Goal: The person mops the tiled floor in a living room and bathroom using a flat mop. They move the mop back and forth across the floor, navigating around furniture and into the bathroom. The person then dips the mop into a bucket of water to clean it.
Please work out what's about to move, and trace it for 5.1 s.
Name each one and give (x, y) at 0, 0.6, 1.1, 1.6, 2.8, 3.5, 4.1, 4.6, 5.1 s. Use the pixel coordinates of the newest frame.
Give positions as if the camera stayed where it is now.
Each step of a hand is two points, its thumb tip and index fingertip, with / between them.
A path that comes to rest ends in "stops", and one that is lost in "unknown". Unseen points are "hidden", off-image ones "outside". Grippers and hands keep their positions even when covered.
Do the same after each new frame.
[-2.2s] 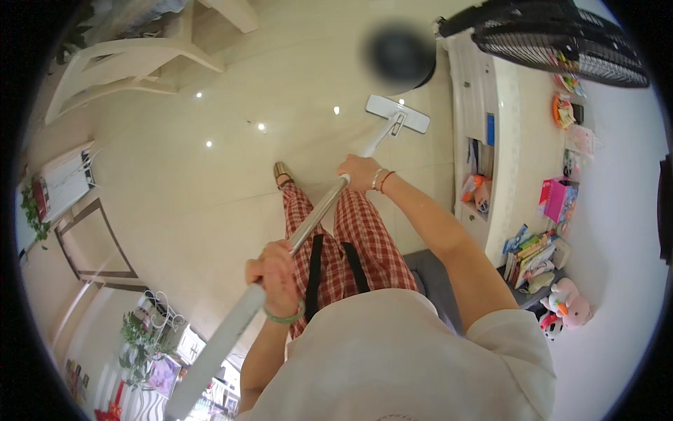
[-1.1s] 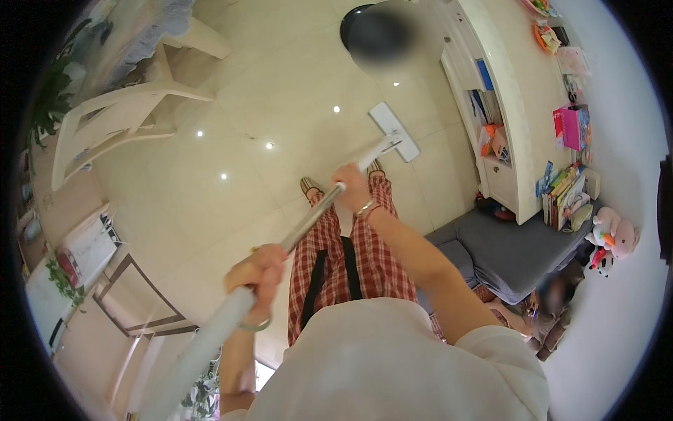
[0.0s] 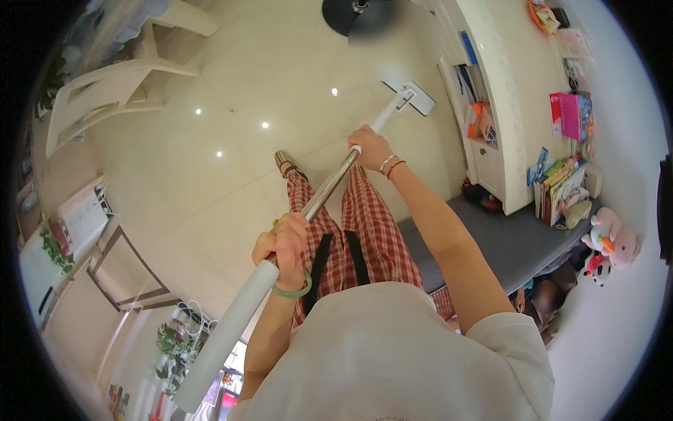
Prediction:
white flat mop with metal pole: (353, 154) (418, 184) (427, 210) (404, 232) (244, 211) (372, 241) (410, 280) (372, 255) (372, 255)
left hand: (281, 237)/(284, 253) (409, 268)/(400, 277) (415, 287)/(405, 298) (378, 304)/(363, 312) (178, 323)/(175, 326) (361, 340)/(340, 341) (411, 361)/(407, 348) (391, 260)/(414, 248) (390, 231)/(400, 225)
right hand: (352, 153)/(352, 151) (408, 180)/(412, 179) (417, 202)/(421, 203) (396, 221)/(401, 225) (248, 207)/(248, 207) (365, 231)/(368, 234) (392, 266)/(391, 263) (393, 275)/(392, 268) (394, 277)/(395, 271)

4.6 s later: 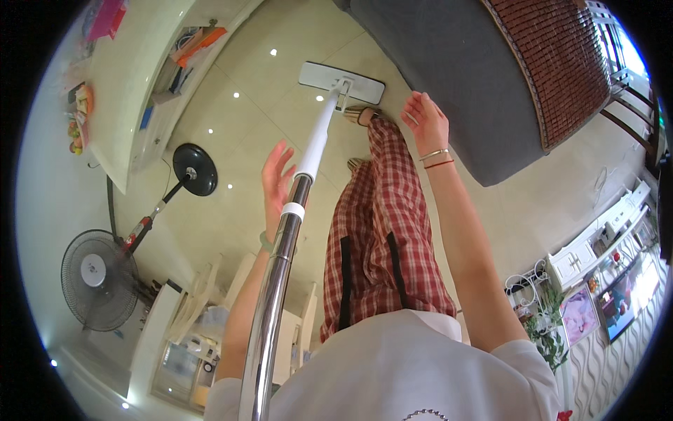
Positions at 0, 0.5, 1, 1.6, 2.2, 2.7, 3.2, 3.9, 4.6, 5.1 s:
white flat mop with metal pole: (302, 184) (302, 184) (302, 184) (302, 184) (302, 184) (302, 184) (262, 256) (236, 191) (160, 159) (153, 156)
left hand: (309, 187)/(282, 148) (329, 131)/(322, 111) (430, 78)/(447, 74) unknown
right hand: (426, 95)/(414, 96) (446, 79)/(436, 76) (466, 61)/(460, 59) (458, 47)/(460, 47) (387, 129)/(391, 131) (348, 171)/(349, 138) (280, 223)/(276, 216) (257, 143)/(269, 139) (192, 125)/(201, 122) (184, 118)/(192, 118)

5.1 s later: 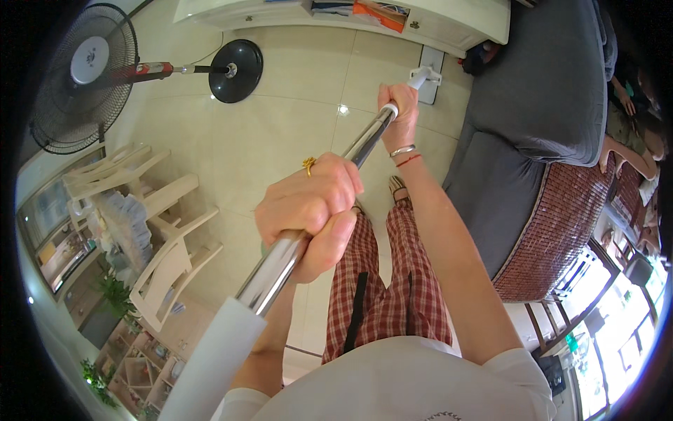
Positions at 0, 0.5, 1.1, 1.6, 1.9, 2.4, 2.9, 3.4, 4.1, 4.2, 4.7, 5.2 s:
white flat mop with metal pole: (387, 114) (335, 139) (269, 286) (272, 257) (266, 188) (217, 116) (213, 170) (206, 118) (263, 278) (268, 291) (231, 198) (241, 257)
left hand: (346, 207)/(306, 229) (265, 218)/(269, 244) (223, 354)/(232, 365) (232, 346)/(235, 346) (209, 268)/(214, 282) (142, 186)/(150, 209) (134, 248)/(146, 273) (164, 185)/(173, 198) (233, 348)/(243, 356) (240, 358)/(250, 365) (219, 269)/(232, 275) (220, 324)/(230, 332)
right hand: (380, 88)/(389, 101) (341, 117)/(347, 123) (280, 269)/(278, 269) (294, 237)/(289, 237) (290, 163)/(298, 167) (250, 113)/(251, 113) (248, 167)/(244, 167) (236, 112)/(235, 113) (282, 265)/(280, 264) (287, 276)/(285, 275) (265, 176)/(261, 178) (267, 239)/(264, 240)

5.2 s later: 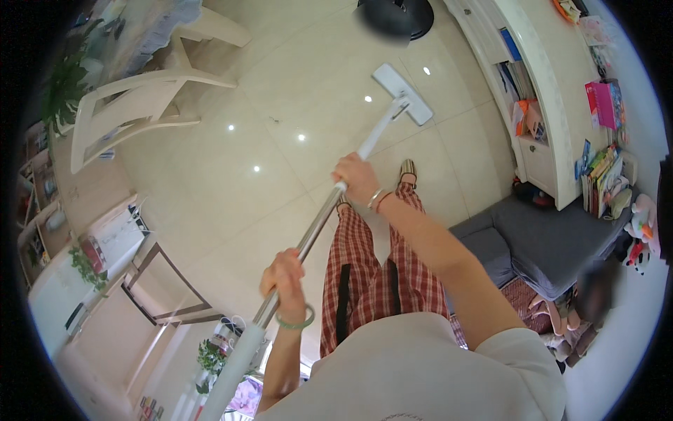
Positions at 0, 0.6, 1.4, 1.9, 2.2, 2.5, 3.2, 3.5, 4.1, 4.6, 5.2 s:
white flat mop with metal pole: (339, 189) (351, 171) (351, 214) (296, 244) (391, 237) (458, 236) (375, 270) (311, 259) (286, 244) (393, 211) (231, 210)
left hand: (280, 264)/(288, 281) (283, 245)/(287, 265) (293, 275)/(290, 287) (245, 326)/(243, 334) (358, 316)/(344, 326) (436, 278)/(427, 290) (342, 320)/(325, 327) (270, 328)/(251, 335) (277, 338)/(257, 342) (378, 292)/(353, 297) (193, 280)/(195, 292)
right hand: (339, 181)/(338, 180) (352, 170)/(349, 169) (351, 199)/(352, 199) (297, 227)/(298, 227) (380, 221)/(378, 221) (445, 221)/(447, 220) (368, 246)/(371, 252) (311, 223)/(315, 233) (291, 226)/(291, 223) (392, 190)/(396, 193) (258, 192)/(254, 191)

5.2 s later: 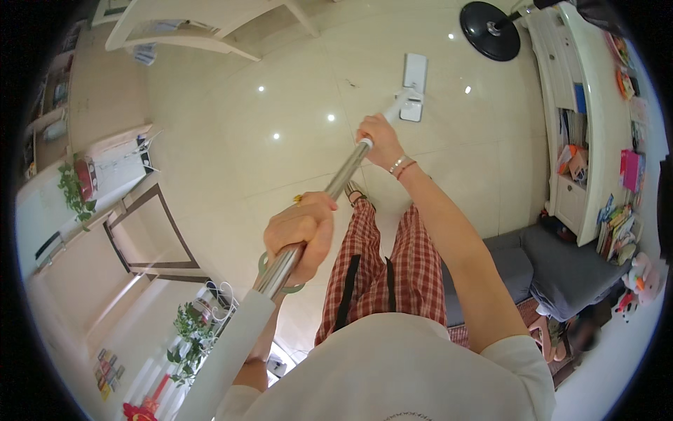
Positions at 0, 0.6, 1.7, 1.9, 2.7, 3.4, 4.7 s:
white flat mop with metal pole: (364, 146) (266, 247) (301, 207) (255, 231) (432, 145) (267, 223) (382, 109)
left hand: (324, 222)/(310, 244) (219, 317)/(231, 330) (241, 272)/(249, 288) (196, 294)/(205, 307) (406, 195)/(394, 211) (214, 294)/(220, 312) (337, 152)/(336, 173)
right hand: (363, 143)/(362, 140) (285, 237)/(287, 237) (325, 201)/(324, 198) (278, 224)/(276, 223) (430, 149)/(431, 148) (285, 215)/(285, 213) (386, 111)/(387, 109)

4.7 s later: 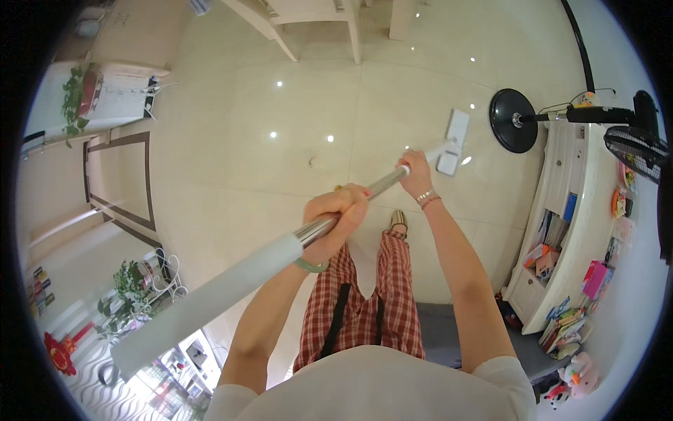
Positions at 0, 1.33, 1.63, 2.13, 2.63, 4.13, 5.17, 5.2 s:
white flat mop with metal pole: (402, 173) (249, 83) (258, 52) (248, 93) (243, 233) (238, 120) (336, 141) (342, 138)
left hand: (361, 208)/(352, 226) (206, 117)/(193, 135) (219, 74)/(210, 91) (197, 131)/(202, 148) (196, 291)/(201, 305) (180, 163)/(184, 179) (293, 199)/(293, 218) (296, 187)/(293, 209)
right hand: (398, 168)/(400, 168) (269, 90)/(270, 88) (278, 65)/(275, 62) (267, 103)/(267, 101) (265, 227)/(263, 226) (261, 129)/(259, 128) (333, 141)/(345, 144) (335, 138)/(347, 140)

